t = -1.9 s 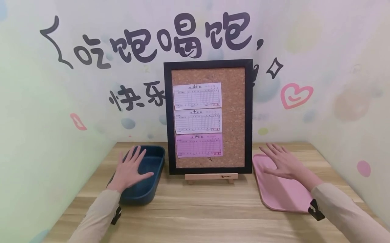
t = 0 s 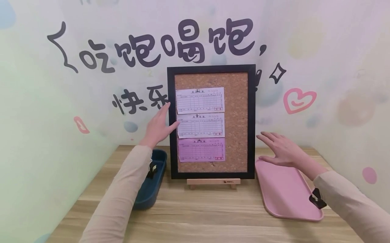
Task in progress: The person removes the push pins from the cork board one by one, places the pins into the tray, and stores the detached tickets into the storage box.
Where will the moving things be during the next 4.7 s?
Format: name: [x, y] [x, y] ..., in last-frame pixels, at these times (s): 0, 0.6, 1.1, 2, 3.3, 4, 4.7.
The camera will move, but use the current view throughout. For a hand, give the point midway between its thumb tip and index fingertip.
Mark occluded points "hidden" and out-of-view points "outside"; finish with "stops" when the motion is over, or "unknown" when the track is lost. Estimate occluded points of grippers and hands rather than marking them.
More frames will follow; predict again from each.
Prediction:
left hand: [174, 112] [175, 103] stops
right hand: [258, 147] [258, 145] [252, 139] [232, 114] [205, 92] [198, 91] [198, 92]

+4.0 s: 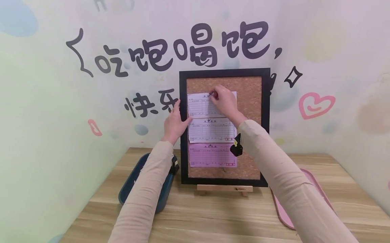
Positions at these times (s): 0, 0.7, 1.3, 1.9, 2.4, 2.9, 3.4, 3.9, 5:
small metal push pin: [210, 95] [211, 94] [212, 92] [214, 95] [221, 103] [223, 109] stops
left hand: [185, 108] [185, 108] [185, 109] [185, 109] [185, 108] [185, 109] [185, 109] [186, 104] [193, 99]
right hand: [210, 95] [210, 96] [211, 95] [213, 97] [222, 104] [224, 109] stops

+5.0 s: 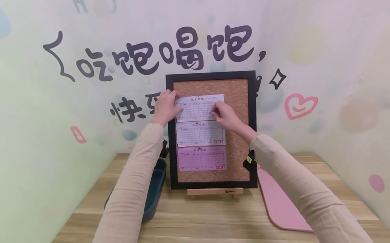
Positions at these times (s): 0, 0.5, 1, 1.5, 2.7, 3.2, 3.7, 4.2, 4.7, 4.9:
white paper ticket: [200, 108] [201, 108] [198, 108] [184, 106] [150, 121] [141, 138] [136, 147] [137, 162] [138, 176] [141, 179]
small metal push pin: [211, 113] [211, 113] [214, 116] [226, 121] [249, 144] [258, 154] [265, 166] [269, 178] [274, 189] [276, 192]
left hand: [180, 102] [178, 103] [174, 102] [158, 103] [123, 125] [117, 140] [114, 153] [117, 169] [119, 184] [122, 189]
right hand: [211, 113] [211, 114] [215, 117] [227, 123] [250, 145] [259, 155] [266, 166] [270, 178] [274, 189] [276, 192]

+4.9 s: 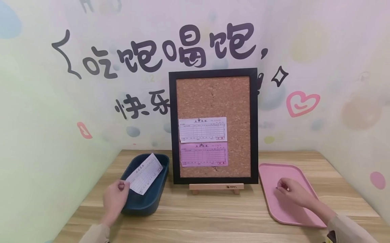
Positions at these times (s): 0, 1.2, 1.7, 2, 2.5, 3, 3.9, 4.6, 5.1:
white paper ticket: [144, 174] [148, 186] [148, 187] [149, 187] [149, 188] [152, 189] [152, 189] [152, 189] hidden
small metal push pin: [277, 188] [275, 201] stops
left hand: [127, 183] [135, 191] [137, 194] [137, 195] [138, 196] [137, 195] [161, 161] [173, 138] [177, 132]
right hand: [277, 188] [276, 201] [276, 203] [276, 203] [276, 203] [275, 203] [268, 182] [248, 155] [233, 147]

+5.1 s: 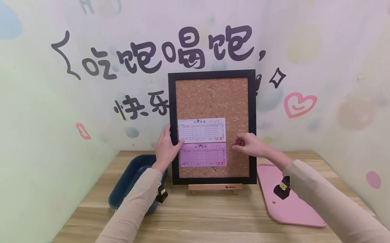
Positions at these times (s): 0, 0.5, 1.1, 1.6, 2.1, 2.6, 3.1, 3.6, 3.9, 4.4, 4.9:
right hand: [232, 147] [221, 139] [210, 127] [203, 123] [200, 122] stops

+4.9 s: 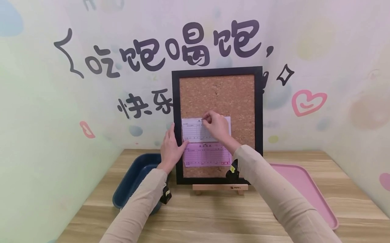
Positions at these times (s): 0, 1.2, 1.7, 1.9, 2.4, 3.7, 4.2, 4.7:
small metal push pin: [203, 119] [203, 118] [204, 118] [204, 118] [206, 121] [219, 136] stops
left hand: [181, 132] [181, 132] [181, 132] [181, 132] [181, 132] [186, 124] [190, 123] [185, 124]
right hand: [203, 119] [202, 119] [203, 120] [203, 119] [206, 122] [219, 137] stops

